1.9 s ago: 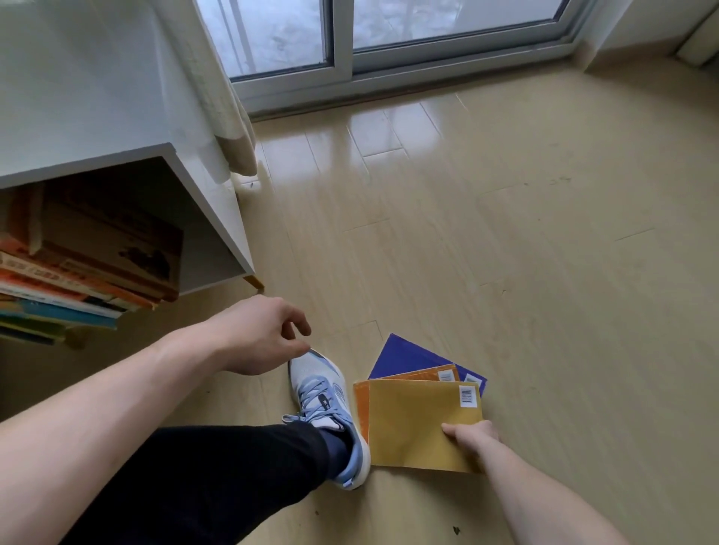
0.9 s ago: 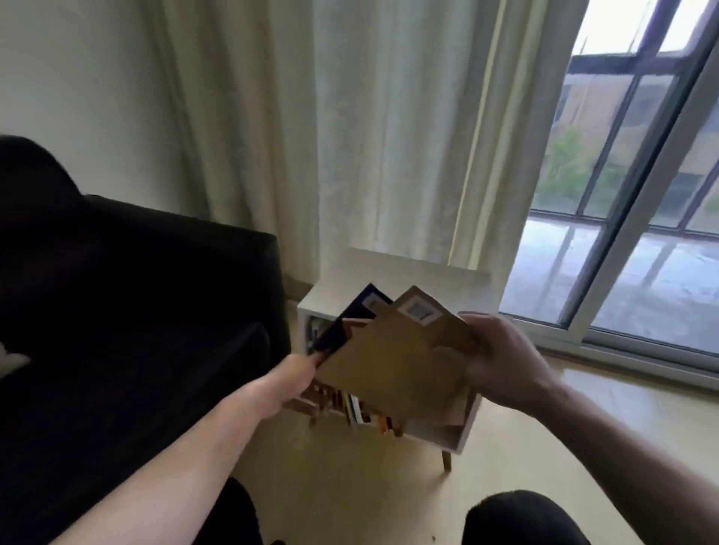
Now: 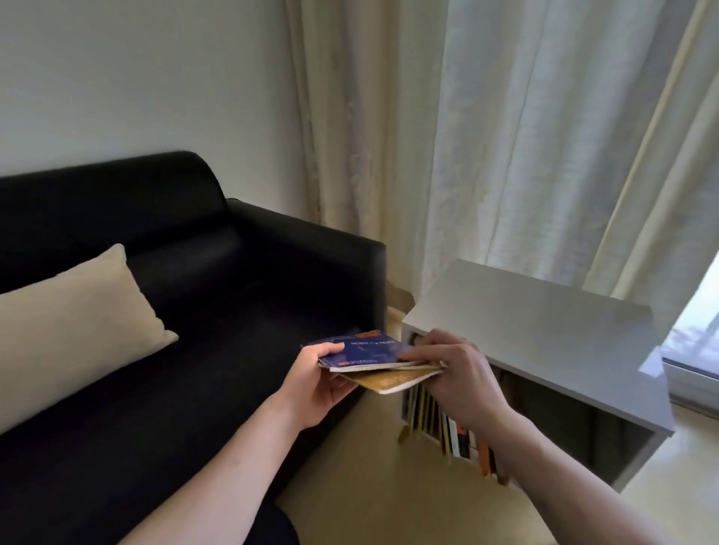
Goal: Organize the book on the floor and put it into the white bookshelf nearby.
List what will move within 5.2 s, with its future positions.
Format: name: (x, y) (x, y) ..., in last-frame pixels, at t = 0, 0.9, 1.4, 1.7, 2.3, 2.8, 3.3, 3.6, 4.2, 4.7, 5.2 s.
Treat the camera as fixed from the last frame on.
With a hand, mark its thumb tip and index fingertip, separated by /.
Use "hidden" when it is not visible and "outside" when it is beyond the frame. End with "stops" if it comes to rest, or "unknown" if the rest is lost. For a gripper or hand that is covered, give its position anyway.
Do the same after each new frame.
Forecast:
stack of three thin books (blue, orange, yellow): (376, 358) (432, 350) (441, 357) (435, 360) (461, 369) (451, 387) (448, 401) (434, 413) (437, 424) (454, 423) (486, 468)
left hand: (343, 347)/(355, 349) (400, 335)/(408, 336) (407, 346)/(408, 344) (408, 344)/(396, 338) (402, 323)/(417, 340) (398, 323)/(416, 347) (388, 318)/(422, 345) (411, 341)/(422, 362) (416, 337)/(416, 354) (435, 342)/(435, 356) (445, 389)/(439, 402)
right hand: (408, 367)/(396, 356) (496, 359)/(467, 372) (496, 362)/(492, 344) (493, 350)/(485, 350) (500, 354)/(494, 354) (480, 365)/(470, 384) (454, 380)/(456, 405) (457, 390)/(453, 400) (459, 406)/(456, 403) (474, 386)/(469, 398) (486, 410)/(480, 423)

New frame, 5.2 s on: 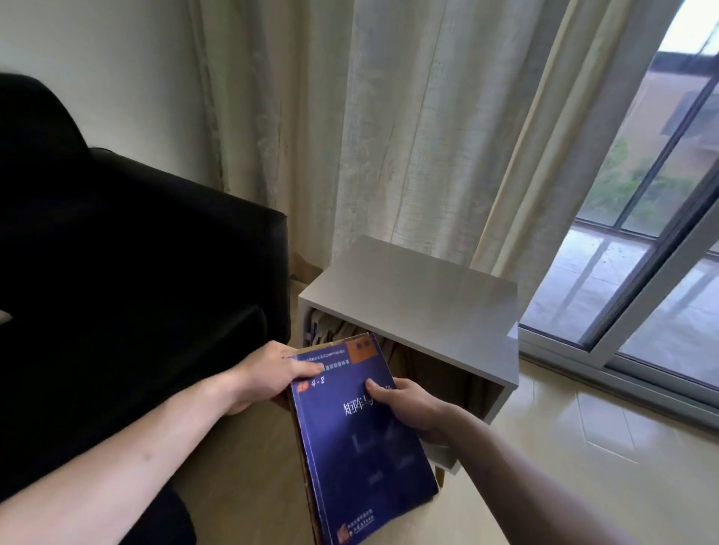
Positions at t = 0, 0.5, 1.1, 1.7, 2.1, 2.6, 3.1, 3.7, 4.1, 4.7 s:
stack of three thin books (blue, orange, yellow): (359, 436) (372, 427) (422, 410) (426, 393) (404, 385) (408, 391) (409, 388) (414, 387) (415, 387) (407, 370)
left hand: (325, 363)/(320, 376) (359, 380)/(352, 391) (402, 376)/(401, 386) (351, 375)/(358, 373) (353, 375)/(359, 368) (355, 374)/(359, 368) (352, 375)/(356, 369) (351, 380)/(356, 373) (350, 383)/(354, 375) (356, 383)/(360, 374)
right hand: (364, 380)/(360, 393) (351, 489)/(366, 444) (425, 443)/(429, 449) (416, 417)/(419, 423) (384, 408)/(384, 410) (373, 409)/(399, 407) (378, 408)/(392, 395) (384, 412)/(394, 416) (385, 409)/(395, 411) (380, 401)/(388, 398)

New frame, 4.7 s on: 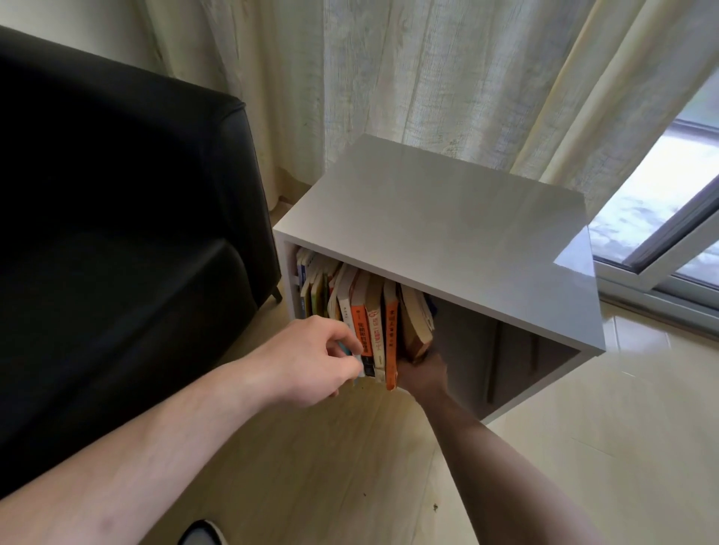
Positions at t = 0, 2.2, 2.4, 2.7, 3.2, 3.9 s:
stack of three thin books (blue, orange, yellow): (429, 315) (469, 334) (474, 341) (466, 343) (465, 348) (429, 418)
left hand: (365, 356)/(370, 341) (464, 345)/(438, 330) (459, 337)/(430, 325) (446, 330)/(438, 331) (447, 345)/(444, 346) (419, 403)/(418, 412)
right hand: (395, 354)/(405, 349) (438, 396)/(444, 362) (441, 410)/(450, 360) (443, 418)/(451, 366) (458, 408)/(458, 370) (426, 347)/(423, 372)

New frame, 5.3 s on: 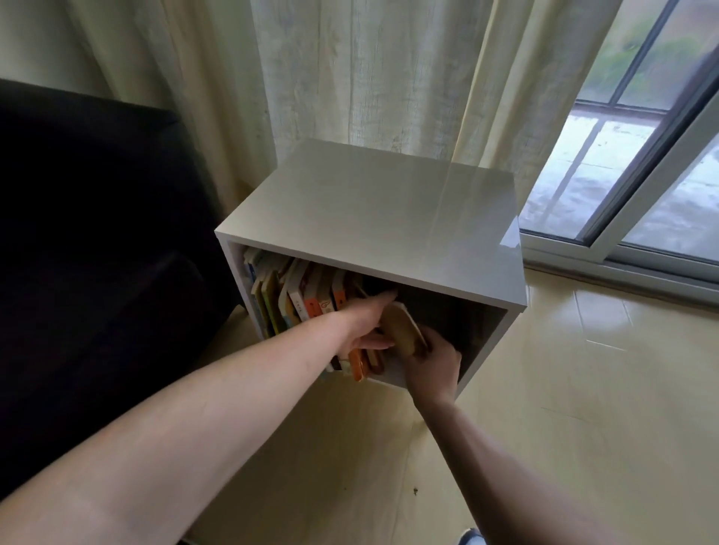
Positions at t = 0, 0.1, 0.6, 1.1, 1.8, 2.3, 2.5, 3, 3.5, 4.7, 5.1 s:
stack of three thin books (blue, orange, yellow): (402, 328) (400, 333) (399, 315) (395, 316) (403, 330) (402, 333) (397, 328) (391, 318) (392, 319) (386, 318) (382, 318)
left hand: (394, 292)/(396, 309) (387, 313)/(393, 322) (376, 308)/(377, 312) (373, 314)/(374, 317) (368, 346)/(385, 295) (369, 319)/(375, 314) (366, 325)/(377, 314) (379, 319)/(370, 274) (374, 314)/(369, 282) (370, 296)/(364, 286) (369, 307)/(365, 293)
right hand: (407, 338)/(404, 325) (408, 344)/(399, 330) (377, 350)/(388, 324) (379, 358)/(394, 319) (385, 363)/(381, 341) (394, 369)/(399, 357) (391, 353)/(394, 350) (390, 331)/(385, 331) (392, 336)/(387, 329) (390, 318)/(384, 332) (389, 319)/(385, 332)

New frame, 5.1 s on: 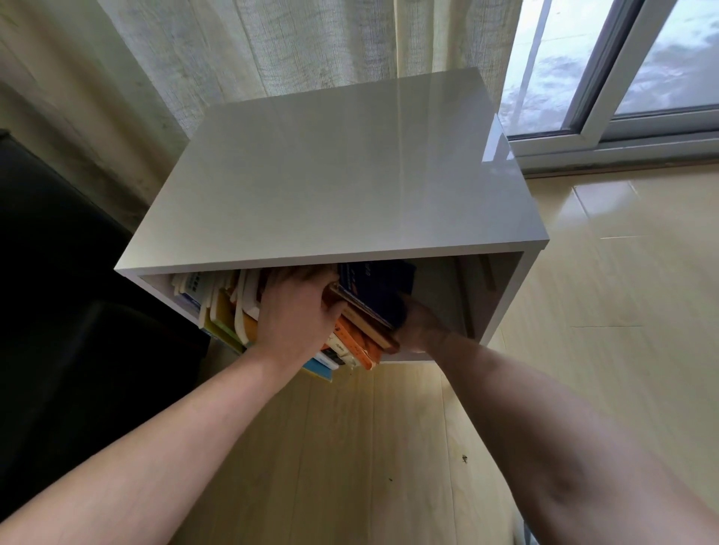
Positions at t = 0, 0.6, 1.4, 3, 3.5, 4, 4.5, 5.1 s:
stack of three thin books (blue, orange, yellow): (374, 290) (376, 294) (381, 294) (386, 289) (414, 284) (421, 281) (392, 314) (358, 463)
left hand: (349, 294)/(340, 278) (350, 324)/(331, 275) (341, 319)/(344, 281) (340, 317)/(340, 263) (334, 310)/(331, 256) (332, 308)/(329, 256) (394, 364)/(339, 318) (354, 401)/(388, 426)
right hand: (382, 290)/(384, 302) (383, 335)/(394, 300) (386, 292)/(379, 306) (368, 348)/(384, 305) (374, 321)/(392, 296) (397, 294)/(398, 297) (419, 378)/(417, 356) (470, 500)/(425, 484)

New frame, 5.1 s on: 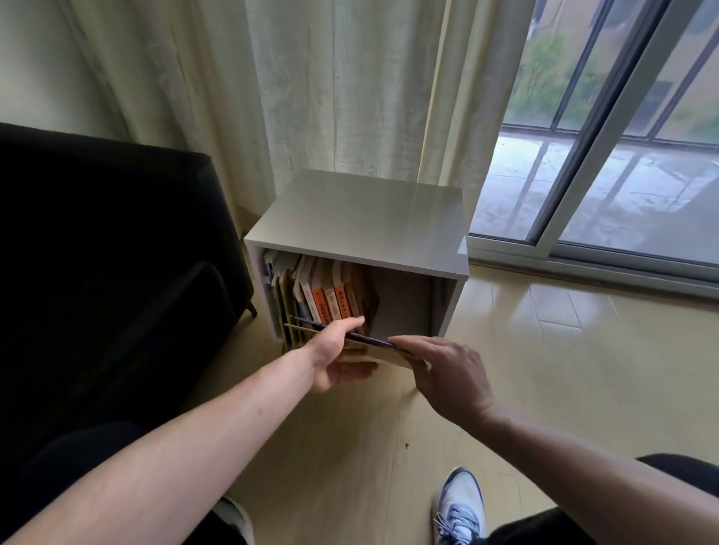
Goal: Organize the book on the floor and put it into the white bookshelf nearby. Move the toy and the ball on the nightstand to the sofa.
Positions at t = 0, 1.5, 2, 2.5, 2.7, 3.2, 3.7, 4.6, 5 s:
stack of three thin books (blue, orange, yellow): (359, 342) (372, 386) (370, 393) (374, 358) (372, 322) (373, 309) (367, 305) (367, 306) (358, 302)
left hand: (363, 318)/(373, 344) (351, 336)/(338, 332) (357, 347)/(350, 337) (357, 328)/(355, 326) (351, 299)/(349, 302) (360, 291)/(357, 296) (366, 297)/(350, 307) (350, 293)/(332, 311) (255, 312)/(239, 321)
right hand: (406, 354)/(389, 339) (373, 349)/(378, 338) (378, 367)/(385, 348) (382, 344)/(405, 327) (389, 369)/(411, 348) (376, 347)/(372, 348) (374, 351)/(368, 343) (367, 370)/(379, 349) (318, 360)/(327, 347)

